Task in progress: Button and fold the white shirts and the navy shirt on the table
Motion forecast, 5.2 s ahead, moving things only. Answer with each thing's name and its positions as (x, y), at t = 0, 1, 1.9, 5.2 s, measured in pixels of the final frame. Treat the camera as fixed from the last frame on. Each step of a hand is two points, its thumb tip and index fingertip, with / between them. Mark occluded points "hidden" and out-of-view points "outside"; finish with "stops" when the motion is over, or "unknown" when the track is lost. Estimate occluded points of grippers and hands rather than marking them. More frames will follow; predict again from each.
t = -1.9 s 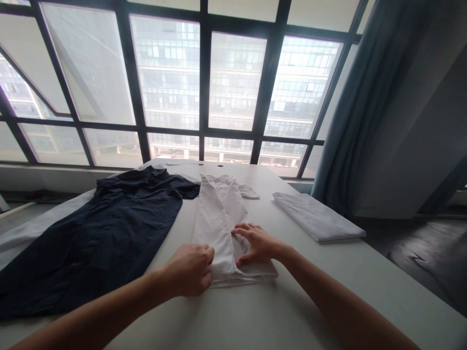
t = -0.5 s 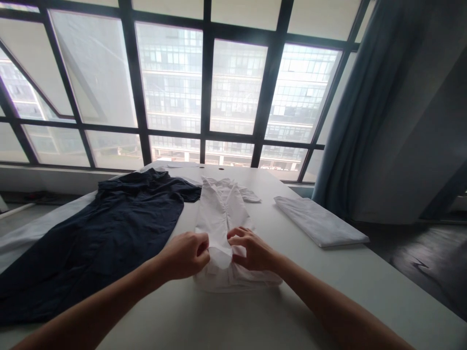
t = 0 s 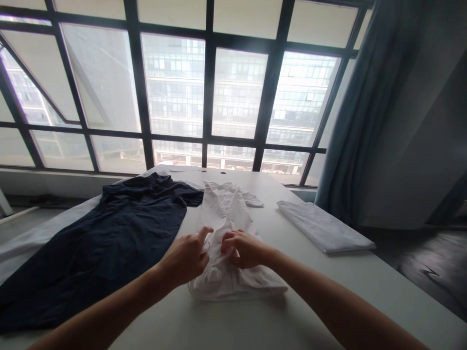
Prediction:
white button-up shirt: (229, 233) (233, 236) (238, 237) (240, 253)
left hand: (203, 255)/(213, 233) (202, 273)/(221, 261) (215, 276)/(215, 263) (205, 335)/(221, 282)
right hand: (231, 257)/(223, 255) (261, 217)/(259, 210) (258, 208)/(252, 206) (263, 227)/(271, 222)

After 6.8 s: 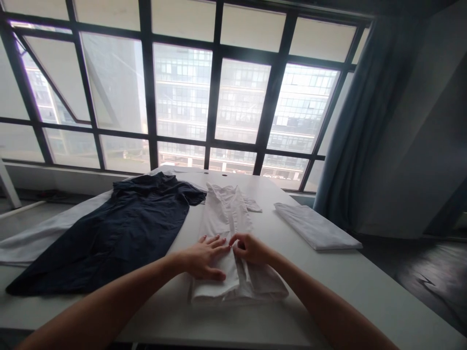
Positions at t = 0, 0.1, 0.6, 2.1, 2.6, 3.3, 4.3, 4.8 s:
white button-up shirt: (231, 236) (230, 236) (230, 239) (218, 244) (228, 236) (216, 245) (222, 234) (217, 240)
left hand: (224, 284)/(232, 247) (223, 299)/(235, 251) (220, 273)/(227, 257) (240, 203)/(233, 203) (234, 195)/(232, 191) (245, 214)/(239, 209) unknown
right hand: (234, 251)/(229, 249) (233, 252)/(230, 247) (233, 250)/(234, 243) (219, 264)/(216, 252) (220, 264)/(220, 253) (221, 258)/(220, 250) (224, 255)/(217, 250) (224, 258)/(218, 253)

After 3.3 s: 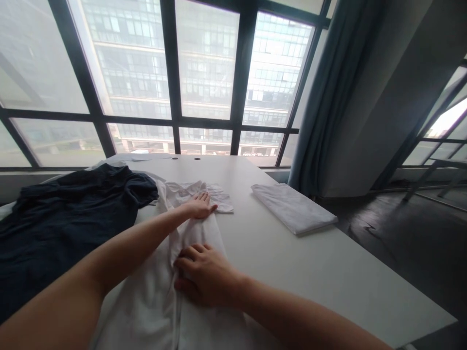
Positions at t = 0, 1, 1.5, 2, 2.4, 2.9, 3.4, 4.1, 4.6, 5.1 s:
white button-up shirt: (179, 255) (178, 246) (179, 248) (176, 243) (176, 243) (175, 247) (189, 244) (189, 230) (182, 239) (175, 252)
right hand: (174, 286)/(175, 270) (180, 278)/(170, 272) (180, 283)/(173, 276) (180, 280)/(172, 277) (180, 281)/(174, 278) (167, 290)/(175, 282) (194, 207)/(196, 204) unknown

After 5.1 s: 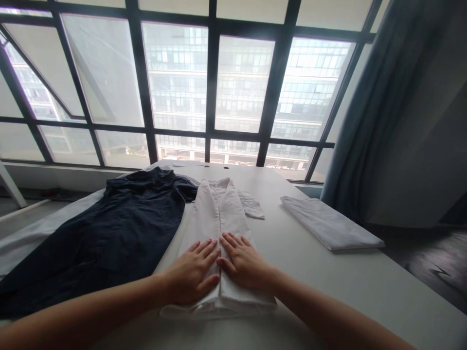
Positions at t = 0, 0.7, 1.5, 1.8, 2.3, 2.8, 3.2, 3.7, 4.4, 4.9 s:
white button-up shirt: (220, 241) (220, 244) (225, 228) (223, 245) (224, 245) (225, 243) (222, 239) (223, 241) (223, 273) (223, 266)
left hand: (220, 280)/(225, 251) (180, 246)/(198, 241) unknown
right hand: (217, 259)/(218, 238) (250, 236)/(241, 228) (256, 210)/(253, 223) (243, 228)/(246, 224) (251, 229)/(253, 225) (241, 238)/(245, 229) (232, 244)/(228, 228) (244, 233)/(245, 219) (220, 269)/(227, 261) (242, 230)/(246, 217)

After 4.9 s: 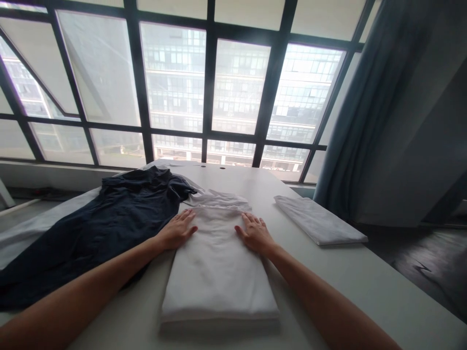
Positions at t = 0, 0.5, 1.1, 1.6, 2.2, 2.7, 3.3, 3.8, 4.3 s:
white button-up shirt: (217, 261) (218, 256) (217, 258) (219, 261) (218, 248) (213, 237) (220, 235) (222, 266) (223, 266)
left hand: (197, 228)/(197, 216) (194, 216)/(187, 204) (201, 224)/(201, 212) (211, 246)/(212, 224) (196, 275)/(214, 255) (217, 275)/(227, 248) (195, 230)/(195, 220) (195, 293)/(170, 298) (201, 232)/(202, 218)
right hand: (237, 226)/(241, 214) (243, 215)/(244, 209) (228, 226)/(229, 211) (237, 222)/(243, 210) (244, 221)/(250, 222) (220, 237)/(221, 225) (249, 219)/(255, 212) (235, 224)/(240, 222) (238, 227)/(249, 229)

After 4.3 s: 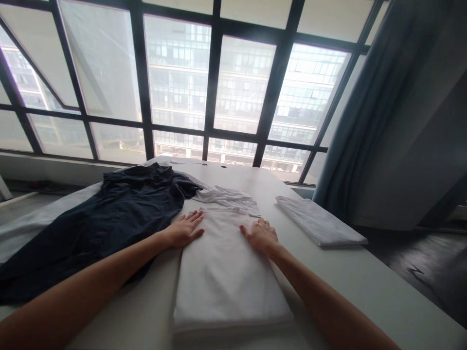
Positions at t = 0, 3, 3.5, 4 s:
white button-up shirt: (226, 264) (316, 216) stops
navy shirt: (106, 226) (106, 222) (155, 225) (191, 239)
left hand: (204, 230)/(204, 217) (170, 214)/(167, 214) (207, 224)/(192, 228) (170, 249)/(174, 245)
right hand: (241, 226)/(251, 228) (241, 210)/(244, 208) (211, 209)/(211, 199) (260, 195)/(259, 195)

